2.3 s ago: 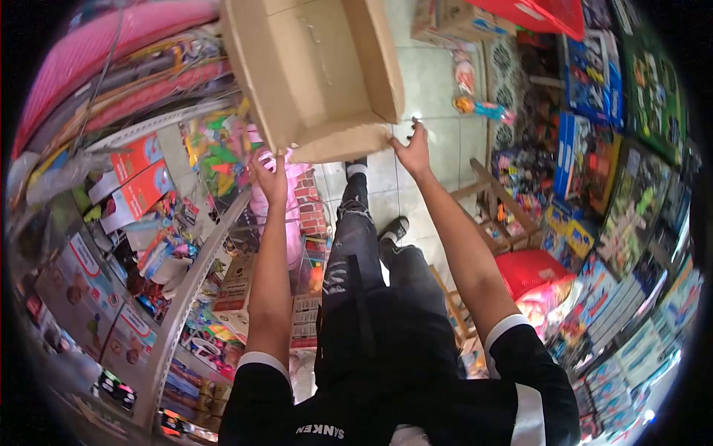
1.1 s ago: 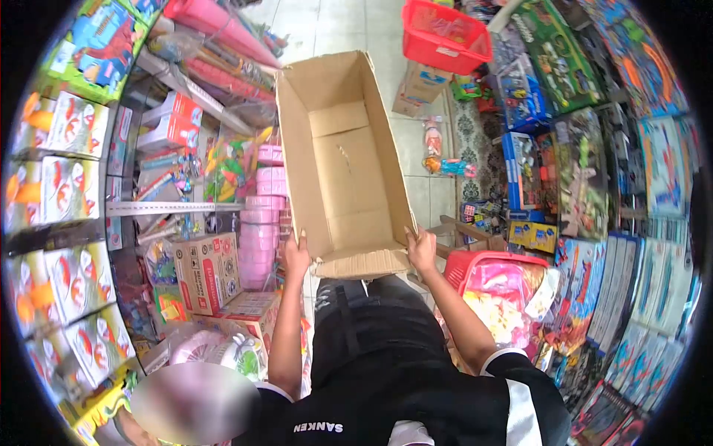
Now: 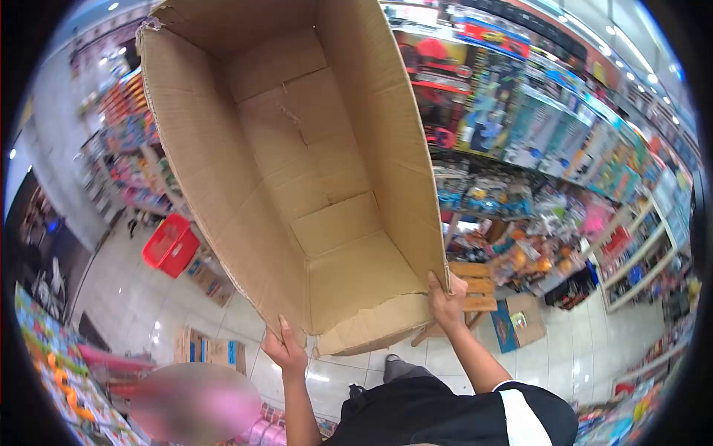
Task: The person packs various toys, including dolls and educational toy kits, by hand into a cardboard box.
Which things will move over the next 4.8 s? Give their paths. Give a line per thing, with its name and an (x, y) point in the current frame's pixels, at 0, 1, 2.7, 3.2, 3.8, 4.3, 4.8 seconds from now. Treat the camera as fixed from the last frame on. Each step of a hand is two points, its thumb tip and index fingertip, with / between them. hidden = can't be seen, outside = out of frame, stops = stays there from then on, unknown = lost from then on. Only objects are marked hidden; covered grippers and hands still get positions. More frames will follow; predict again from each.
long cardboard box: (303, 167) (542, 259) (495, 278) stops
bagged orange-haired doll in gold dress: (322, 258) (322, 258) (322, 258) (322, 258) (333, 264) (310, 256) (268, 261)
left hand: (283, 322)/(285, 317) (485, 289)/(492, 272) (355, 396)/(355, 402) (332, 349)/(334, 356) (300, 264)/(302, 263) (289, 255)/(317, 271) (254, 265)/(261, 260)
right hand: (433, 276)/(433, 277) (575, 305)/(573, 301) (470, 386)/(470, 392) (436, 343)/(437, 346) (348, 260)/(355, 258) (319, 244)/(320, 241) (295, 275)/(289, 274)

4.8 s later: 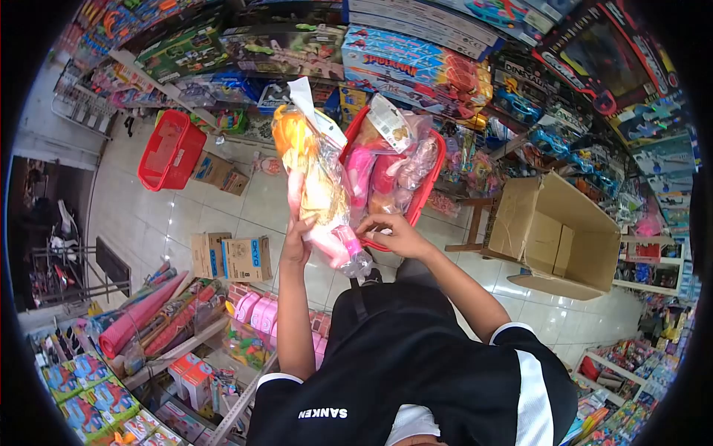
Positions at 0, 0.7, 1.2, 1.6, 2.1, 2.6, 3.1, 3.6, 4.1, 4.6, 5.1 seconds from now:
bagged orange-haired doll in gold dress: (317, 190) (301, 220) (347, 217) (455, 256) (488, 223) (508, 247) (545, 282) (572, 265) (576, 243) (539, 260) (542, 260)
bagged blonde doll in pink dress: (363, 162) (363, 163) (462, 203) (553, 251) (582, 213) (555, 223) (526, 251) (539, 235) stops
left hand: (306, 220)/(311, 198) (296, 256)/(295, 238) (343, 266)/(344, 242) (456, 302)/(453, 276) (493, 268)/(488, 243) (517, 287)/(511, 267) (553, 306)/(548, 298) (584, 279)/(570, 269) (583, 249)/(576, 235) (538, 267)/(534, 254) (552, 297)/(551, 290)
right hand: (372, 235)/(363, 232) (350, 182)/(370, 172) (486, 235)/(476, 228) (555, 294)/(550, 284) (589, 256)/(587, 245) (579, 246)/(574, 242) (548, 264)/(543, 260) (590, 259)/(575, 244) (585, 252)/(580, 233) (551, 266)/(548, 249) (582, 288)/(578, 285)

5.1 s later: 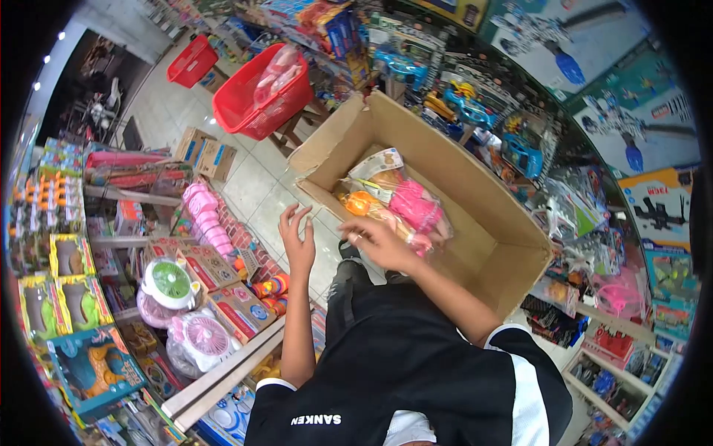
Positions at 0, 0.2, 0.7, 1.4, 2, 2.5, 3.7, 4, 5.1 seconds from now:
bagged blonde doll in red dress: (275, 74) (275, 74) (275, 74) (275, 74) (275, 74) (253, 80) (196, 118) (190, 130) (227, 165)
small bagged baby doll: (286, 78) (286, 78) (286, 78) (286, 78) (286, 78) (286, 78) (281, 93) (251, 75) (320, 175)
left hand: (312, 224)/(311, 212) (294, 259)/(294, 251) (286, 302)/(287, 307) (241, 256)/(245, 255) (204, 102)/(209, 100) (229, 88)/(229, 80) (180, 110)/(181, 116) (170, 126)/(174, 131) (191, 160)/(205, 153)
right hand: (355, 237)/(348, 227) (326, 245)/(320, 232) (364, 247)/(365, 233) (317, 208)/(328, 202) (270, 69)/(280, 59) (248, 58)/(250, 59) (274, 103)/(294, 92) (249, 84)/(255, 88) (290, 210)/(320, 183)

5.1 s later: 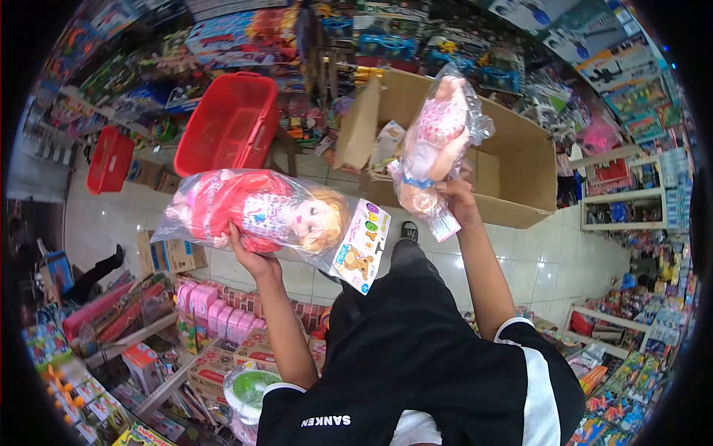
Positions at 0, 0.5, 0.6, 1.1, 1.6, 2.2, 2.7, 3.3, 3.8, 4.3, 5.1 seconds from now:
long cardboard box: (474, 151) (474, 151) (474, 151) (474, 151) (474, 151) (474, 151) (474, 151) (475, 164) (476, 181) (472, 158) (458, 146)
bagged blonde doll in red dress: (267, 214) (406, 123) (429, 107) (523, 133) (493, 151) (465, 160) (466, 158) (470, 164) stops
small bagged baby doll: (439, 145) (549, 133) (551, 136) (521, 161) (493, 182) (483, 192) stops
left hand: (231, 228)/(237, 213) (415, 115)/(406, 106) (451, 106)/(438, 95) (523, 126)/(530, 106) (500, 150)/(499, 134) (484, 176)/(491, 154) (480, 180)/(489, 160) (455, 219)/(464, 199) (414, 240)/(430, 213) (392, 177)/(398, 168) (337, 150)/(332, 149)
right hand: (440, 187)/(432, 156) (542, 155)/(539, 135) (546, 160)/(544, 140) (507, 204)/(499, 185) (502, 185)/(495, 170) (496, 198)/(489, 185) (500, 195)/(496, 186) (504, 231)/(508, 233) (514, 249)/(513, 250) (537, 205)/(545, 207) (450, 177)/(458, 167)

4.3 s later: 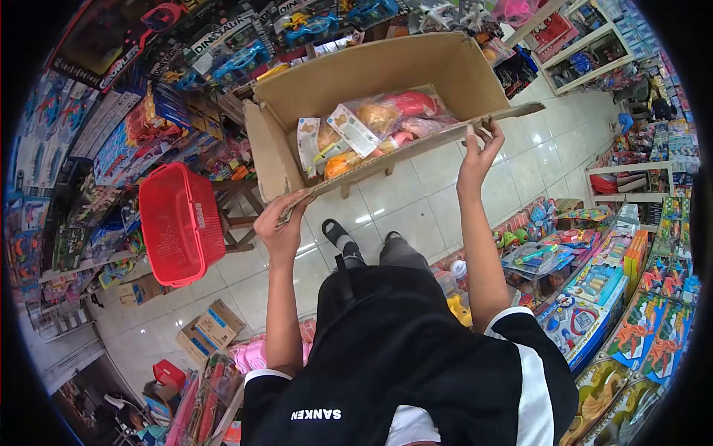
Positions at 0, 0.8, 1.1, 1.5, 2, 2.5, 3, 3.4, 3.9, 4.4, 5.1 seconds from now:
long cardboard box: (377, 120) (363, 110) (362, 115) (346, 113) (359, 106) (371, 104) (382, 116) (386, 102) (389, 123) (396, 123) (408, 134)
left hand: (302, 201)/(300, 192) (255, 196)/(253, 195) (262, 192)/(281, 191) (228, 202)/(225, 199) (299, 185)/(292, 165) (251, 127)/(252, 121) (259, 84)/(259, 92) (269, 94)/(252, 85) (258, 108)/(271, 99) (273, 124)/(262, 122) (286, 127)/(277, 130)
right hand: (476, 128)/(489, 122) (368, 152)/(372, 135) (298, 174)/(286, 151) (278, 190)/(269, 170) (327, 122)/(324, 112) (448, 64)/(445, 58) (460, 40)/(469, 49) (475, 42)/(469, 39) (495, 89)/(481, 92) (531, 91)/(532, 95) (516, 132)/(514, 137)

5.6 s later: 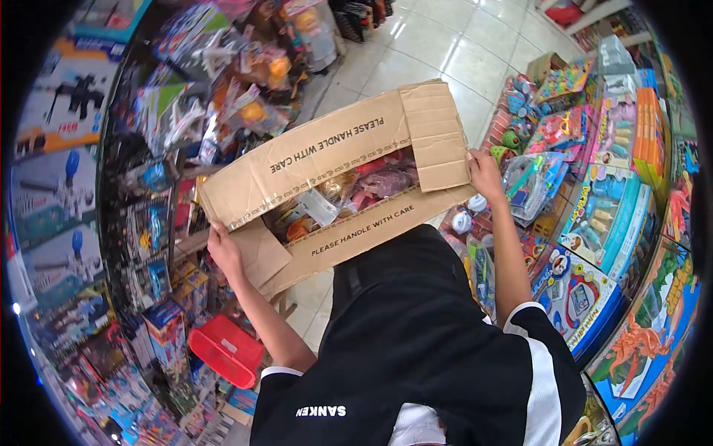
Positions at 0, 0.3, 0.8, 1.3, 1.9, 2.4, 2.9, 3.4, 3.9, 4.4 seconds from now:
long cardboard box: (338, 187) (387, 144) (397, 93) (368, 89) (357, 94) (347, 94) (347, 94) (347, 94) (347, 94) hidden
left hand: (216, 222)/(218, 222) (265, 128)/(266, 131) (305, 81)/(304, 86) (306, 117)/(307, 122) (330, 136)/(328, 138) (373, 168)/(372, 167) (386, 240)/(390, 239) (402, 296)/(403, 292) (409, 307)/(412, 301) (358, 358)/(359, 353)
right hand: (471, 156)/(472, 160) (517, 149)/(514, 148) (490, 88)/(493, 89) (421, 44)/(421, 45) (407, 55)/(404, 51) (416, 65)/(415, 69) (426, 96)/(427, 97) (366, 179)/(369, 175) (319, 238)/(324, 232) (277, 299)/(278, 296)

